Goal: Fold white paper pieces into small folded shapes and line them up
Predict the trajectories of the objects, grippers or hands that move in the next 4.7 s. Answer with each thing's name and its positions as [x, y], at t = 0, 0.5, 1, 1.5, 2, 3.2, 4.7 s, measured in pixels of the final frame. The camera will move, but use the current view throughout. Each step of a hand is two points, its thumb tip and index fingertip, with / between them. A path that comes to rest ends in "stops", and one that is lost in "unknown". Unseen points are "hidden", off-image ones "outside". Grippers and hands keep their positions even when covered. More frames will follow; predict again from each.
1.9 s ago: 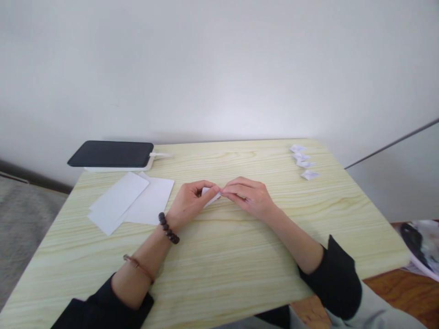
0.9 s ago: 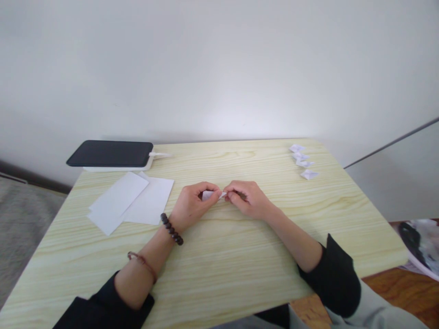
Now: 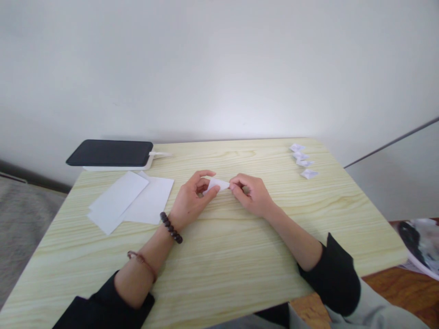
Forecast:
left hand: [220, 187]/[217, 178] [219, 186]/[215, 179] [218, 184]/[214, 182] [216, 185]/[217, 186] [213, 183]/[211, 184] [216, 187]/[216, 192] [218, 185]/[215, 177]
right hand: [231, 187]/[230, 192] [227, 187]/[225, 185] [230, 185]/[226, 185] [230, 186]/[224, 187] [226, 187]/[225, 184] [226, 189]/[222, 191] [231, 178]/[229, 187]

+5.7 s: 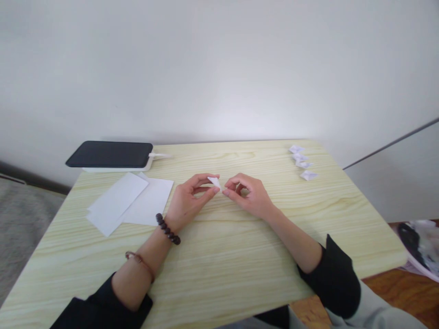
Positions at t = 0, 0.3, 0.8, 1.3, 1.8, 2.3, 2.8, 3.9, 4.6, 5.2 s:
left hand: [219, 188]/[217, 179] [220, 188]/[218, 180] [220, 190]/[216, 178] [220, 190]/[219, 186] [220, 189]/[218, 186] [219, 188]/[220, 189] [217, 190]/[213, 180] [210, 190]/[212, 181] [213, 190]/[214, 183] [219, 188]/[218, 176]
right hand: [225, 192]/[226, 191] [225, 194]/[227, 193] [225, 194]/[227, 193] [225, 194]/[227, 194] [227, 190]/[227, 191] [224, 190]/[226, 195] [222, 191]/[225, 199] [220, 193]/[223, 201] [221, 193]/[222, 196] [223, 188]/[226, 197]

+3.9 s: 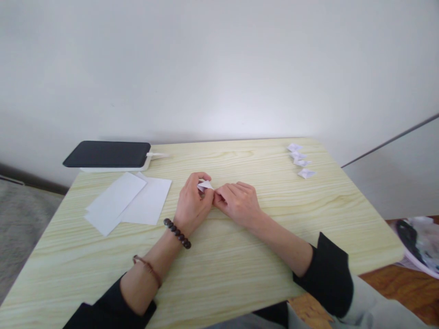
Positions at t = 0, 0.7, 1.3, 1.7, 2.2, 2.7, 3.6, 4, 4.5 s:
small folded white paper: [206, 186] [210, 187] [216, 183] [218, 184] [217, 184] [218, 186] [215, 185] [217, 185] [217, 190]
left hand: [208, 189]/[210, 180] [211, 189]/[212, 182] [217, 187]/[215, 175] [214, 184]/[215, 174] [216, 186]/[220, 176] [215, 183]/[220, 176] [218, 182]/[216, 174] [215, 177]/[217, 177] [216, 180]/[222, 181]
right hand: [218, 192]/[221, 200] [219, 192]/[220, 195] [221, 187]/[224, 196] [220, 188]/[226, 198] [220, 188]/[225, 199] [223, 184]/[219, 181] [223, 185]/[219, 183] [225, 183]/[221, 183] [220, 187]/[219, 186]

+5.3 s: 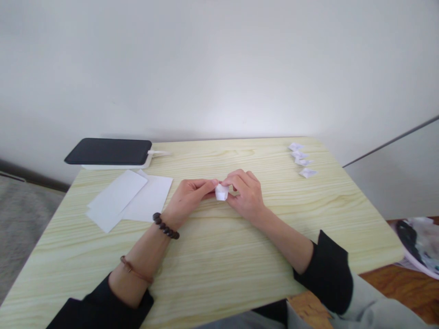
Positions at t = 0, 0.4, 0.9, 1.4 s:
left hand: [220, 182]/[225, 187] [218, 179]/[225, 182] [214, 178]/[220, 182] [215, 178]/[215, 181]

